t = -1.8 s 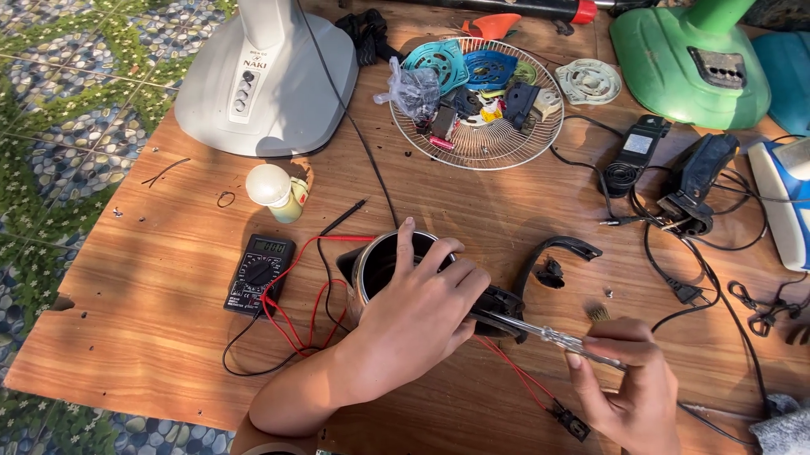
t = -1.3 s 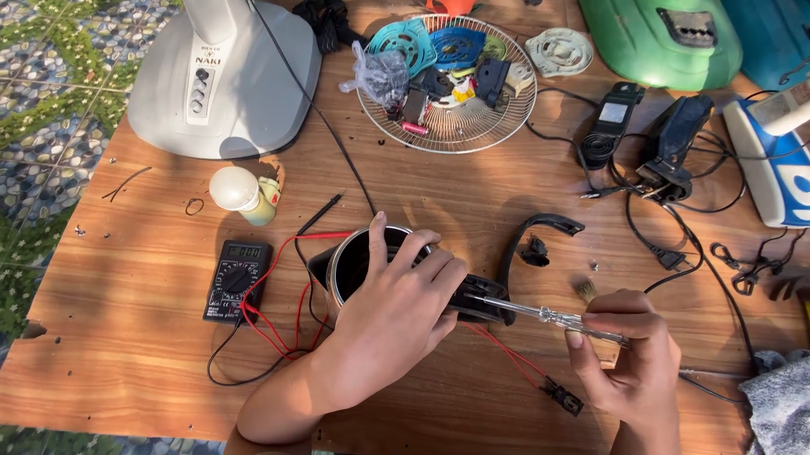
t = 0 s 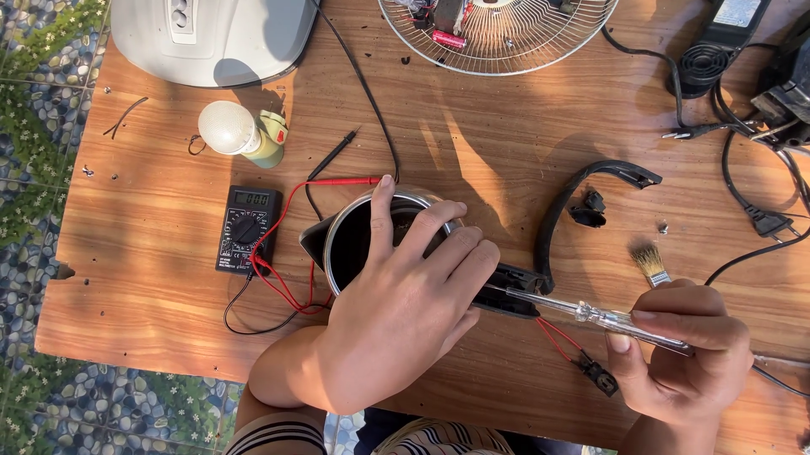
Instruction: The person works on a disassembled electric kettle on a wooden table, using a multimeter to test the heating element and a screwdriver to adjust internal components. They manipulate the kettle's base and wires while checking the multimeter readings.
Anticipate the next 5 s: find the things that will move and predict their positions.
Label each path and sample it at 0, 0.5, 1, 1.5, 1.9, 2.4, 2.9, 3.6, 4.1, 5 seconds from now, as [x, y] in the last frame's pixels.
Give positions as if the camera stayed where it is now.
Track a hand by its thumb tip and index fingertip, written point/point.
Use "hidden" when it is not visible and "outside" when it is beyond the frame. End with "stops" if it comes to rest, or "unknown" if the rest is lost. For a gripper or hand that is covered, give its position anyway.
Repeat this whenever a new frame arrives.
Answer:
right hand: [615, 331]/[654, 321] [620, 344]/[644, 329] [618, 347]/[637, 319] [613, 346]/[637, 320] [604, 348]/[645, 319] [600, 345]/[624, 318] [598, 338]/[624, 319] [590, 342]/[629, 308] [602, 338]/[629, 318] [611, 330]/[622, 319]

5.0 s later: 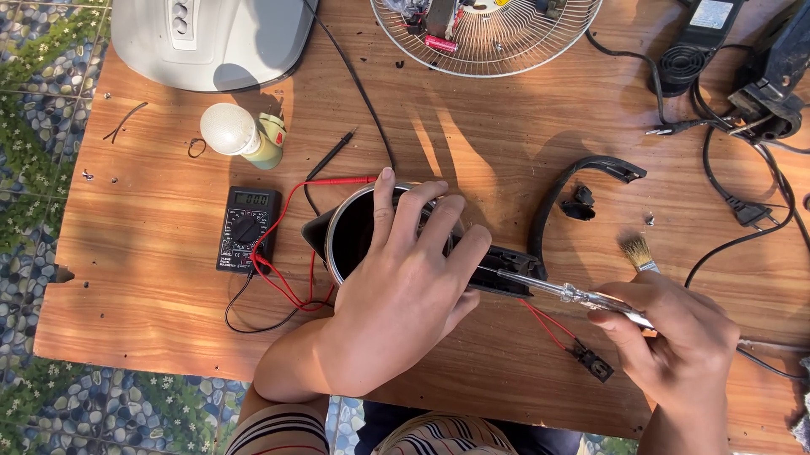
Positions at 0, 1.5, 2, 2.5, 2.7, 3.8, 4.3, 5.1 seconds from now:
clear-handled screwdriver: [583, 297] [585, 289] [583, 299] [579, 293] [581, 289] [567, 285] [578, 288] [578, 293]
right hand: [599, 311]/[609, 301] [612, 304]/[625, 296] [582, 328]/[630, 292] [587, 313]/[614, 290] [593, 319]/[622, 286] [575, 307]/[594, 287] [573, 304]/[593, 298] [577, 308]/[598, 300]

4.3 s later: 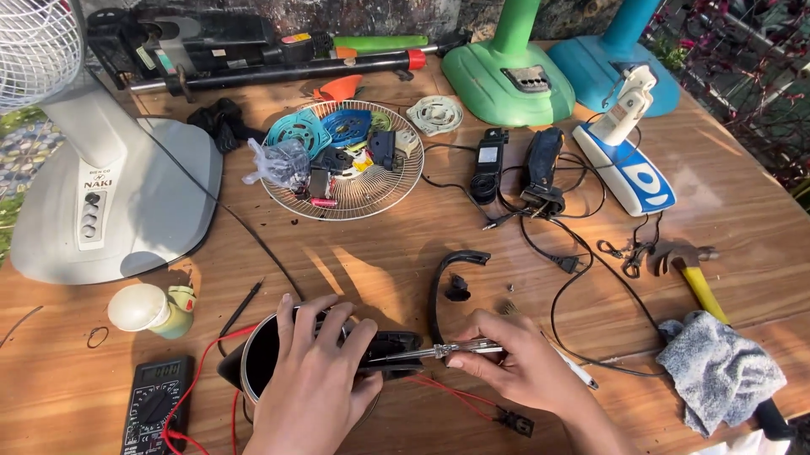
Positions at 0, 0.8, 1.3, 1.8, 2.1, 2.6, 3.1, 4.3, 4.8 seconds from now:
clear-handled screwdriver: [448, 349] [449, 352] [456, 353] [456, 356] [470, 352] [456, 357] [461, 355] [453, 359] [453, 347]
right hand: [448, 362]/[462, 353] [451, 364]/[464, 353] [457, 366]/[469, 353] [462, 368]/[476, 353] [470, 366]/[483, 349] [459, 374]/[469, 350] [461, 372]/[474, 350] [476, 367]/[481, 350] [476, 348]/[478, 354]

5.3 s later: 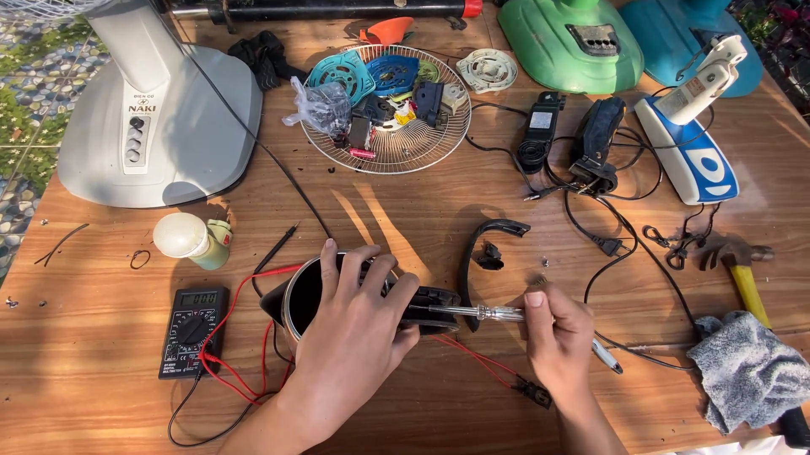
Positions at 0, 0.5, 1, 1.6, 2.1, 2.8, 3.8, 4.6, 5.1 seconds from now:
right hand: [530, 299]/[516, 315] [518, 310]/[516, 301] [525, 330]/[536, 313] [525, 327]/[541, 305] [524, 314]/[529, 301] [517, 323]/[516, 313] [520, 321]/[521, 307] [513, 308]/[516, 300] [517, 313]/[518, 302]

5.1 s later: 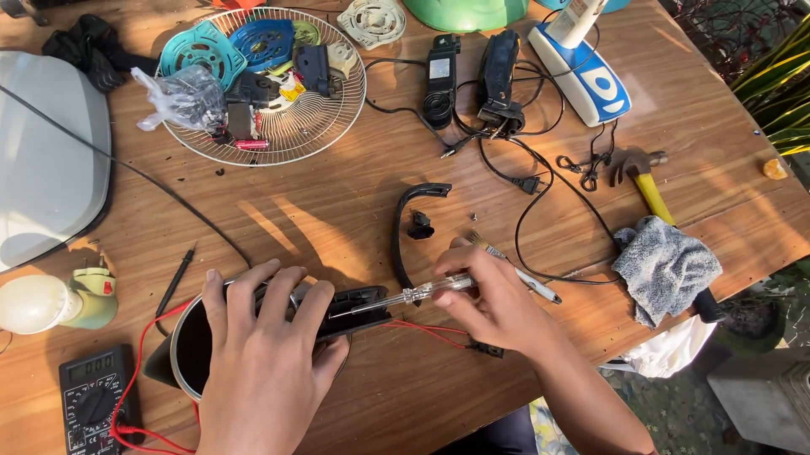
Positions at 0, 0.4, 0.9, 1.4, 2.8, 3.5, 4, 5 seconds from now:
clear-handled screwdriver: [420, 292] [418, 290] [419, 293] [421, 290] [432, 290] [435, 296] [437, 292] [439, 289]
right hand: [444, 292]/[445, 278] [444, 288]/[440, 278] [433, 300]/[443, 279] [445, 299]/[457, 273] [452, 307]/[459, 267] [455, 312]/[463, 276] [462, 293]/[470, 283] [448, 303]/[457, 288]

